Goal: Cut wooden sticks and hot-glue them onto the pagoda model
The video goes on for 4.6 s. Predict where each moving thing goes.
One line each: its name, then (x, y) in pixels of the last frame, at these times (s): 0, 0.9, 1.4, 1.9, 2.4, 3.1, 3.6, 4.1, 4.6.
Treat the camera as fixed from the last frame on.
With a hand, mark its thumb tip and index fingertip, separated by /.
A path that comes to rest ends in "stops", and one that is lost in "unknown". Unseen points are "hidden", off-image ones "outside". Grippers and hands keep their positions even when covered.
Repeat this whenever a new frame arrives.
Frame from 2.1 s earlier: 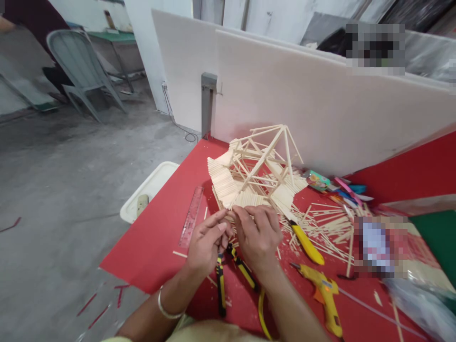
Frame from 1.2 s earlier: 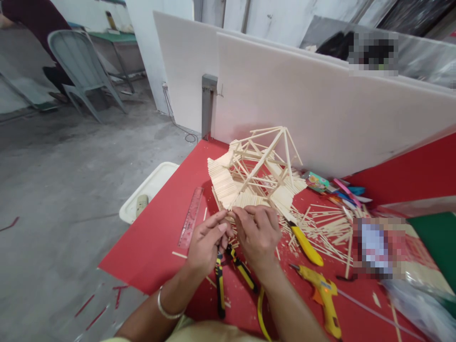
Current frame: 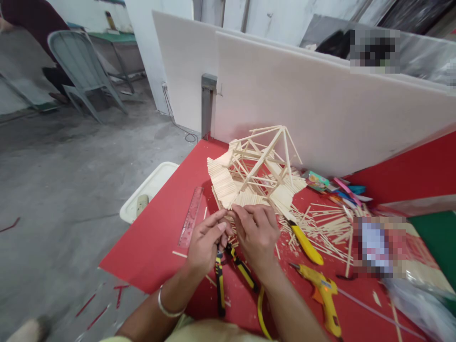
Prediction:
scissors with yellow and red handles: (262, 309) (262, 309) (262, 309) (262, 309) (262, 309) (264, 276) (267, 280) (267, 294) (266, 296)
small wooden stick frame piece: (229, 211) (251, 254) (272, 281) (278, 288) (282, 287) (274, 280) (272, 280) (268, 278) (268, 273)
left hand: (225, 223)/(227, 212) (252, 255)/(248, 257) (275, 283)/(268, 280) (278, 290)/(271, 276) (282, 288)/(271, 273) (276, 284)/(266, 278) (273, 284)/(265, 280) (274, 286)/(267, 284) (267, 280)/(271, 288)
right hand: (234, 214)/(233, 206) (258, 264)/(256, 253) (277, 292)/(277, 286) (286, 296)/(279, 296) (295, 303)/(287, 289) (282, 308)/(283, 284) (284, 309)/(286, 284) (275, 317)/(282, 287) (272, 319)/(276, 288)

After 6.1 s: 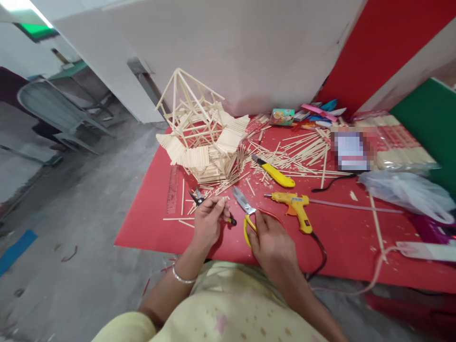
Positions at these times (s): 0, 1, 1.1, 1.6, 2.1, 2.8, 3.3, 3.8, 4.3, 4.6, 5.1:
yellow hot glue gun: (296, 204) (241, 141) (222, 130) (199, 138) (199, 139) (199, 138) (199, 138) (202, 139) (294, 197) (251, 201) (250, 203)
scissors with yellow and red handles: (250, 214) (189, 208) stops
small wooden stick frame piece: (226, 199) (174, 173) (173, 170) (173, 166) stops
left hand: (224, 200)/(224, 201) (171, 175)/(176, 176) (171, 173)/(176, 175) (171, 169)/(178, 171) (172, 168)/(178, 170) (172, 167)/(179, 170) (172, 167)/(179, 170) (172, 167)/(178, 170) (172, 166)/(178, 170) (172, 167)/(179, 169) (174, 170)/(180, 170)
right hand: (255, 225)/(258, 212) (214, 171)/(245, 164) (198, 157)/(223, 147) (196, 149)/(206, 133) (200, 149)/(207, 135) (200, 149)/(207, 134) (201, 150)/(209, 135) (199, 155)/(213, 139) (291, 213)/(301, 209) (248, 194)/(251, 186) (181, 174)/(173, 166)

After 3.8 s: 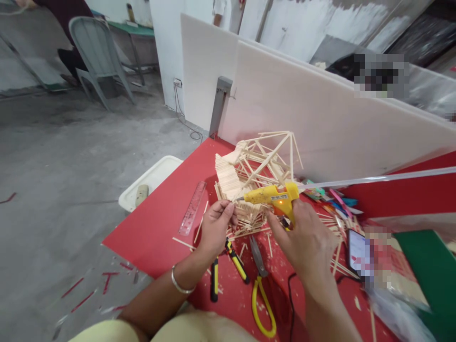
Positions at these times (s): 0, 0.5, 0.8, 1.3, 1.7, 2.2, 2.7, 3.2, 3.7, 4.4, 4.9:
yellow hot glue gun: (278, 198) (319, 286) (301, 287) (307, 296) stops
left hand: (234, 205)/(233, 208) (234, 205)/(233, 208) (235, 207)/(236, 208) (232, 208)/(235, 209) (231, 210)/(238, 212) (229, 214)/(238, 208) (230, 214)/(237, 207) (229, 213)/(235, 206) (227, 213)/(234, 205) (227, 213)/(233, 205) (229, 209)/(230, 207)
right hand: (270, 212)/(289, 204) (317, 306)/(322, 303) (305, 280)/(305, 269) (240, 217)/(237, 207) (237, 217)/(234, 207) (237, 213)/(236, 207) (237, 212)/(235, 208) (236, 210)/(236, 206) (238, 209)/(238, 203) (238, 209)/(238, 201) (241, 210)/(241, 205)

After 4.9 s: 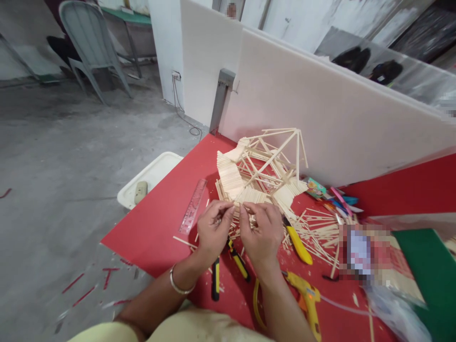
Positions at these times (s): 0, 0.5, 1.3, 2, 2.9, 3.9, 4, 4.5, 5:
small wooden stick frame piece: (237, 204) (241, 204) (247, 206) (244, 204) (244, 203) (249, 207) (250, 206) (248, 205) (246, 205)
left hand: (232, 209)/(233, 207) (231, 206)/(238, 202) (234, 205)/(238, 201) (233, 205)/(239, 202) (233, 205)/(238, 201) (234, 206)/(245, 204) stops
right hand: (244, 210)/(244, 205) (246, 211)/(246, 204) (259, 217)/(260, 204) (257, 217)/(254, 204) (256, 215)/(255, 202) (258, 217)/(258, 209) (259, 219)/(259, 210) (258, 222)/(255, 210) (257, 222)/(254, 208)

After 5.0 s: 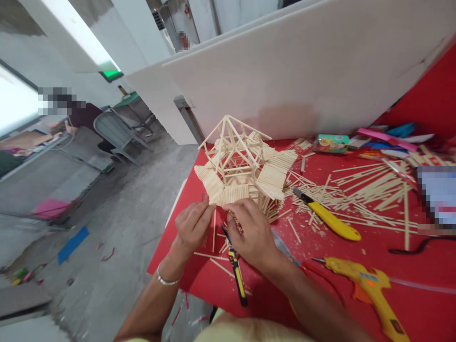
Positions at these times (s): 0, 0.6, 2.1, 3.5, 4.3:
small wooden stick frame piece: (220, 206) (220, 205) (219, 204) (219, 205) (221, 218)
left hand: (210, 214)/(217, 207) (210, 213)/(216, 206) (210, 213)/(214, 206) (210, 213)/(216, 206) (213, 219)/(214, 229)
right hand: (233, 218)/(222, 207) (232, 216)/(221, 205) (233, 219)/(222, 198) (231, 218)/(220, 199) (228, 219)/(230, 230)

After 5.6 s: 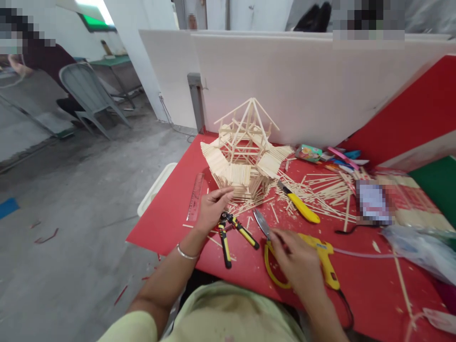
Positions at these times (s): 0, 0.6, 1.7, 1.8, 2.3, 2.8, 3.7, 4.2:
yellow hot glue gun: (321, 252) (323, 239) (371, 242) (351, 244) (321, 242) (323, 246) stops
small wooden stick frame piece: (235, 191) (229, 195) (214, 200) (223, 201) (237, 197) (242, 190) (230, 192) (235, 189)
left hand: (231, 195)/(232, 194) (228, 195)/(227, 200) (201, 186)/(219, 206) (215, 190)/(226, 207) (210, 193)/(233, 194) (223, 214)/(243, 203) (222, 188)/(222, 186) (233, 193)/(232, 186)
right hand: (278, 241)/(275, 232) (310, 255)/(312, 254) (358, 256)/(370, 258) (348, 260)/(355, 260) (333, 258)/(337, 247) (224, 255)/(231, 220) (235, 202)/(237, 196) (323, 258)/(329, 249)

